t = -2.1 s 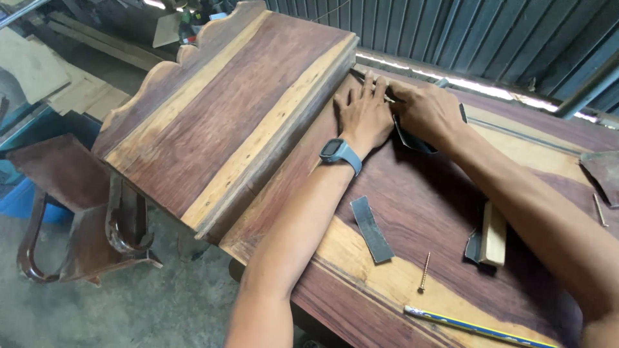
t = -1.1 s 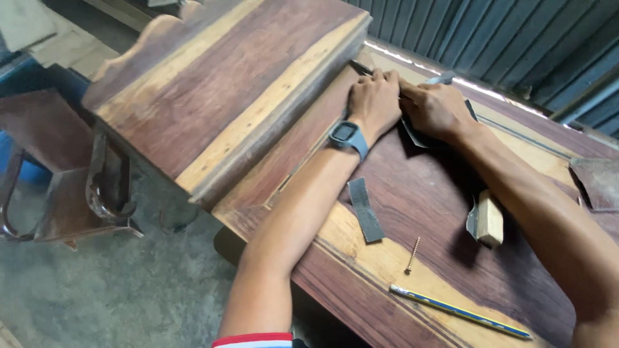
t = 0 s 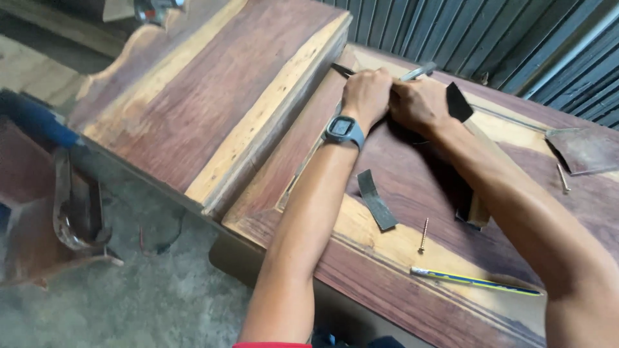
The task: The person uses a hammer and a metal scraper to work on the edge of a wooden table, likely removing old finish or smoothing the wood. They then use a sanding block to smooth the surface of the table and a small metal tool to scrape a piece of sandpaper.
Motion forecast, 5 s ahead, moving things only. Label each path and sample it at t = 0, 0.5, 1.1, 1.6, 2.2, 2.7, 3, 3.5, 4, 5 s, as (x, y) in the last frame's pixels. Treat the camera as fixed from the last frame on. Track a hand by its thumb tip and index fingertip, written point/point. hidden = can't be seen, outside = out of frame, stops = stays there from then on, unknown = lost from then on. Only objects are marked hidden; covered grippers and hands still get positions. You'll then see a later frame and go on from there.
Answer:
wooden-handled chisel: (383, 87) (383, 80) (387, 83) (383, 79) (389, 77) (388, 80) (385, 80) (394, 74) (398, 64) (395, 67)
left hand: (379, 83)/(380, 82) (381, 85)/(381, 71) (383, 84)/(382, 73) (244, 81)/(236, 68) (146, 160)/(163, 145) (140, 160)/(158, 145) stops
right hand: (391, 92)/(394, 93) (388, 83)/(386, 80) (394, 89)/(393, 89) (372, 71)/(371, 73) (369, 63)/(366, 53) (339, 51)/(353, 59) (338, 54)/(351, 58) (357, 44)/(367, 53) (372, 48)/(369, 47) (348, 50)/(357, 52)

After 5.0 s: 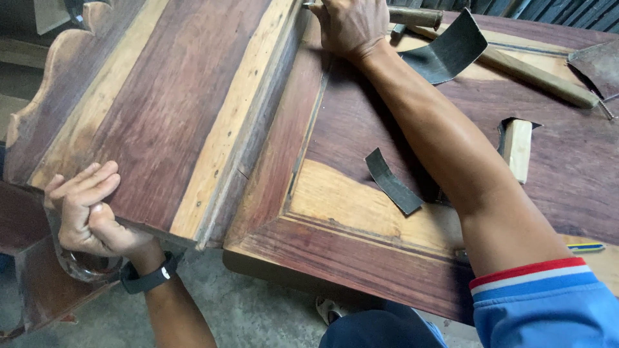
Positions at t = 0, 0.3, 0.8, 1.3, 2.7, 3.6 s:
right hand: (314, 5)/(326, 5) (318, 25)/(326, 19) (324, 10)/(341, 16) (330, 2)/(339, 5) (333, 12)/(336, 12) (334, 11)/(339, 4)

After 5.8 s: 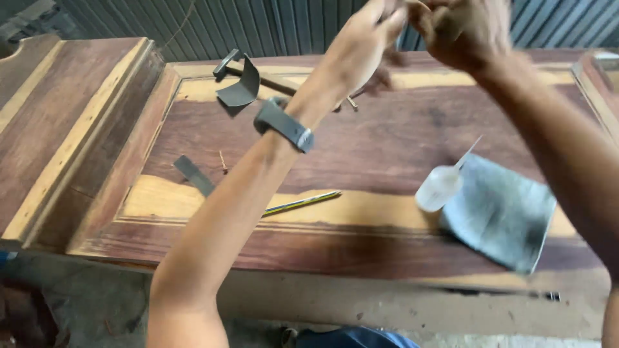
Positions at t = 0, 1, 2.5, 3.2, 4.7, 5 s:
wooden-handled chisel: (440, 14) (414, 80) (398, 102) (391, 101) (403, 107) (396, 103)
left hand: (402, 6)/outside (354, 104)/(360, 91) stops
right hand: (412, 6)/(423, 19) (393, 84)/(385, 78) (377, 93)/(374, 89) (372, 92)/(365, 83) (383, 102)/(377, 92) (380, 96)/(369, 86)

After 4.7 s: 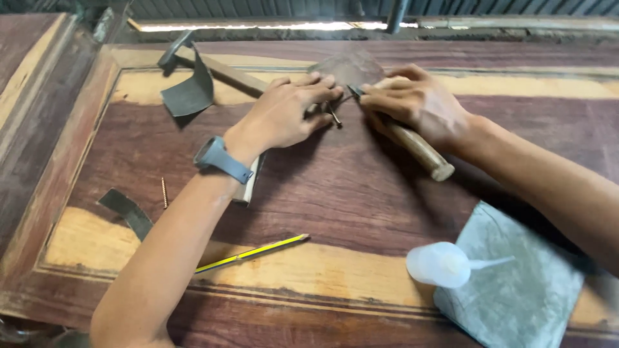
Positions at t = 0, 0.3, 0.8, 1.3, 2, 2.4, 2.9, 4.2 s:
wooden-handled chisel: (395, 128) (387, 118) (390, 118) (376, 106) (371, 103) (367, 104) (384, 118) (474, 40)
right hand: (369, 120)/(363, 104) (367, 107)/(354, 93) (360, 104)/(364, 101) (350, 92)/(353, 91) (350, 93)/(348, 87) (344, 92)/(342, 82) (360, 111)/(352, 94) (423, 44)/(410, 41)

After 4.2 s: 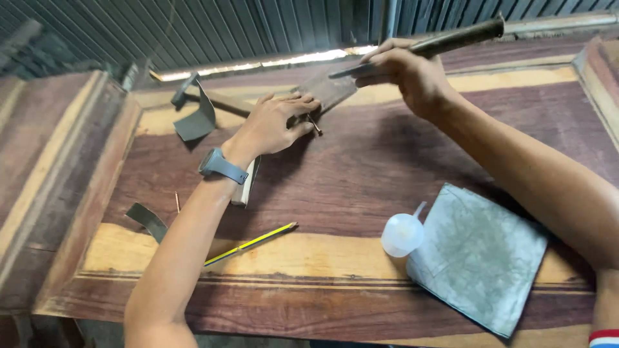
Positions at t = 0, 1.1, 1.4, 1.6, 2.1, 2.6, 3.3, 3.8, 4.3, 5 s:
wooden-handled chisel: (414, 51) (382, 79) (373, 82) (369, 82) (370, 83) (324, 89) (280, 51) (266, 114) (267, 118) (263, 128)
left hand: (312, 124)/(319, 104) (310, 100)/(313, 106) (303, 100)/(304, 95) (302, 101)/(301, 94) (308, 100)/(300, 90) (246, 69)/(246, 56) (303, 40)/(319, 41) (297, 101)/(314, 95) (293, 107)/(322, 102) (288, 122)/(307, 120)
right hand: (374, 59)/(365, 58) (392, 55)/(386, 76) (376, 92)/(377, 75) (375, 92)/(368, 75) (383, 91)/(367, 70) (351, 102)/(345, 113) (422, 31)/(431, 51) (479, 130)/(484, 130) (368, 120)/(356, 105) (345, 116)/(331, 98)

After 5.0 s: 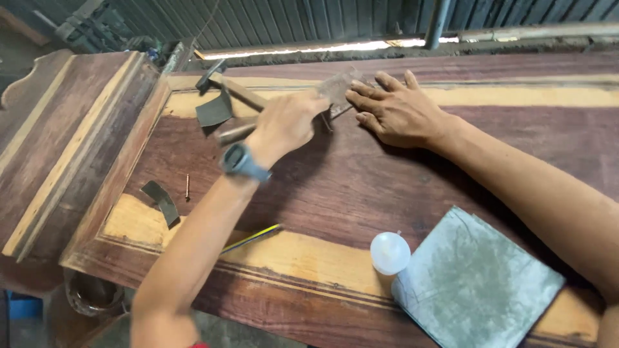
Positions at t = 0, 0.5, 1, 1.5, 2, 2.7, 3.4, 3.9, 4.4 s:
wooden-handled chisel: (275, 120) (273, 111) (275, 112) (274, 113) (275, 120) (378, 193) outside outside outside
left hand: (300, 117)/(320, 116) (295, 99)/(306, 107) (298, 105)/(318, 103) (298, 106)/(315, 103) (301, 115)/(318, 111) (258, 62)/(291, 11) outside (430, 320)/(476, 330) (431, 340)/(460, 346)

